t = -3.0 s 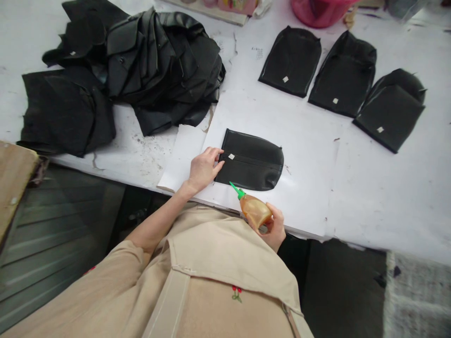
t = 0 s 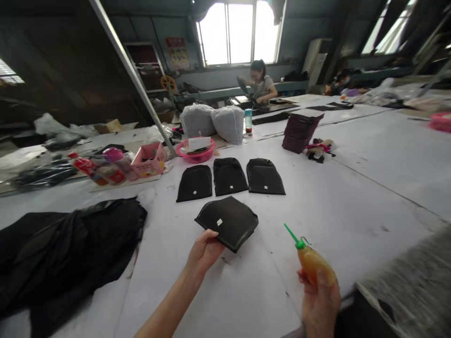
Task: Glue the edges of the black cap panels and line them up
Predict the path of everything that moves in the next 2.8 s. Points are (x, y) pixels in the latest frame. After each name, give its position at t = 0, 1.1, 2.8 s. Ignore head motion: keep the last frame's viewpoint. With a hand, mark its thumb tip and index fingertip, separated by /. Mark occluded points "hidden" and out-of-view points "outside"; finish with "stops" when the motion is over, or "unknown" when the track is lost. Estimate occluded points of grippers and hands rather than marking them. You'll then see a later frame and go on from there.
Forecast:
amber glue bottle with green nozzle: (315, 266) (323, 272) (320, 275)
black cap panel with white sticker: (228, 222) (285, 180) (310, 181)
left hand: (218, 234)/(220, 214) (277, 188)/(274, 175) (306, 204)/(310, 202)
right hand: (317, 268)/(317, 264) (330, 275)/(326, 272) (322, 275)/(320, 274)

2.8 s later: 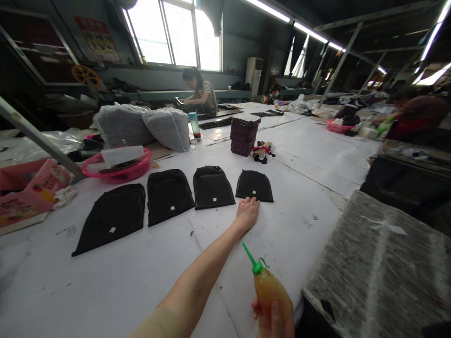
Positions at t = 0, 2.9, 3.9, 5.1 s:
amber glue bottle with green nozzle: (272, 295) (243, 309) (219, 321) (219, 323)
black cap panel with white sticker: (254, 186) (244, 193) stops
left hand: (255, 209)/(259, 205) outside outside outside
right hand: (273, 296)/(273, 292) (246, 311)/(250, 301) (215, 332)/(231, 315) (217, 333)/(231, 320)

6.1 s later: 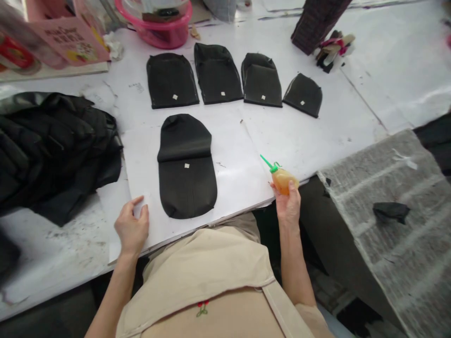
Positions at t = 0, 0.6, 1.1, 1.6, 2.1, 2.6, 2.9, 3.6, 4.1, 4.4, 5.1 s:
amber glue bottle with green nozzle: (284, 181) (291, 179) (254, 172) (260, 170) (260, 170) (245, 163) (237, 157) (231, 153) (231, 153) (230, 151) (235, 158)
black cap panel with white sticker: (187, 167) (193, 176) (194, 171) (196, 182) (192, 188) (196, 184) (196, 180) stops
left hand: (144, 207)/(142, 200) (179, 190)/(184, 189) (193, 163)/(195, 159) (180, 157)/(183, 162) (195, 155)/(194, 156) (208, 172)/(205, 157) stops
right hand: (290, 181)/(287, 178) (297, 179)/(293, 174) (257, 170)/(258, 169) (265, 170)/(262, 166) (265, 170)/(262, 167) (243, 165)/(253, 159) (232, 161)/(244, 148) (226, 157)/(235, 143) (225, 155)/(234, 143) (225, 153)/(233, 140) (229, 160)/(239, 148)

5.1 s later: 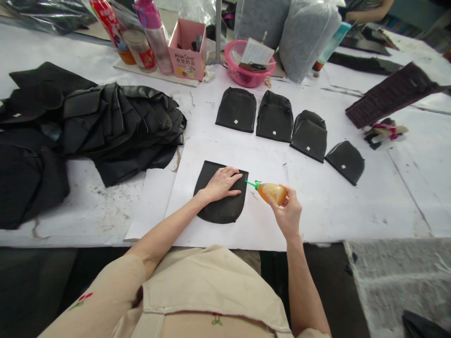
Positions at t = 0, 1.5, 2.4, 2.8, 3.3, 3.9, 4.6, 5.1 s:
amber glue bottle with green nozzle: (273, 194) (271, 222) (268, 231) (268, 238) (266, 242) (266, 242) (266, 243) (267, 238)
left hand: (239, 191)/(241, 177) (238, 190)/(242, 176) (230, 216)/(232, 211) stops
right hand: (268, 194)/(279, 186) (267, 225)/(279, 214) (264, 235)/(276, 223) (264, 242)/(276, 230) (263, 247)/(273, 233) (263, 246)/(274, 234) (263, 248)/(273, 234) (264, 242)/(276, 232)

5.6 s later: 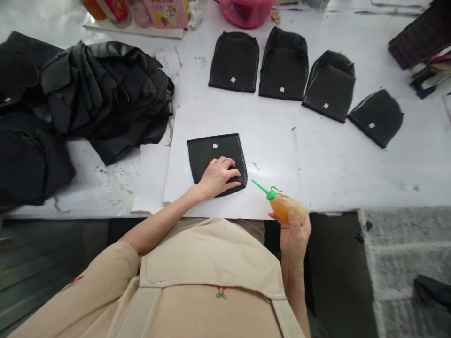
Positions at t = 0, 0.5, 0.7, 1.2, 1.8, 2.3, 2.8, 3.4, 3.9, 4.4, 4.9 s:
amber glue bottle with green nozzle: (287, 209) (274, 209) (274, 208) (272, 210) (272, 210) (266, 214) (262, 216) (256, 219) (249, 220) (246, 218) (250, 216)
left hand: (239, 183)/(237, 177) (244, 179)/(240, 173) (242, 178)/(239, 173) (242, 178)/(239, 172) (243, 177)/(240, 172) (243, 176)/(241, 169) (228, 191)/(234, 179) (227, 189)/(234, 180) (220, 187)/(224, 182) stops
right hand: (289, 210)/(289, 204) (270, 213)/(286, 204) (268, 213)/(285, 204) (265, 216)/(283, 207) (265, 215)/(283, 206) (259, 219)/(277, 208) (257, 222)/(275, 210) (249, 226)/(267, 213) (241, 227)/(260, 213) (236, 226)/(255, 210) (246, 222)/(259, 209)

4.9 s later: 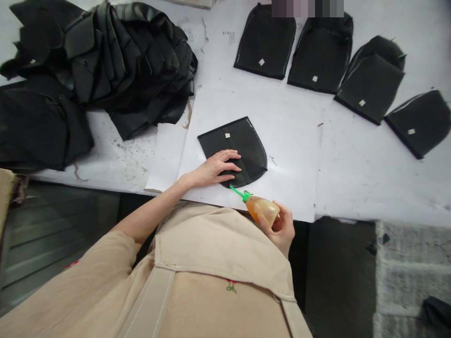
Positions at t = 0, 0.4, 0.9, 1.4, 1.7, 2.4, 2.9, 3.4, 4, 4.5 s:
amber glue bottle with green nozzle: (262, 210) (300, 216) (278, 211) (285, 213) (283, 214) (272, 214) (262, 212) (255, 208) (242, 202) (238, 196)
left hand: (234, 177)/(240, 173) (251, 173)/(251, 165) (254, 172)/(253, 164) (253, 175)/(255, 162) (253, 175)/(255, 162) (254, 175)/(254, 163) (249, 166)/(251, 162) (216, 161)/(216, 158) (212, 161)/(209, 161) (213, 161)/(208, 162)
right hand: (258, 216)/(272, 204) (299, 218)/(308, 214) (270, 216)/(292, 211) (274, 215)/(299, 212) (272, 216)/(297, 212) (264, 217)/(285, 210) (253, 215)/(274, 207) (246, 212)/(265, 202) (234, 209)/(251, 194) (233, 202)/(247, 189)

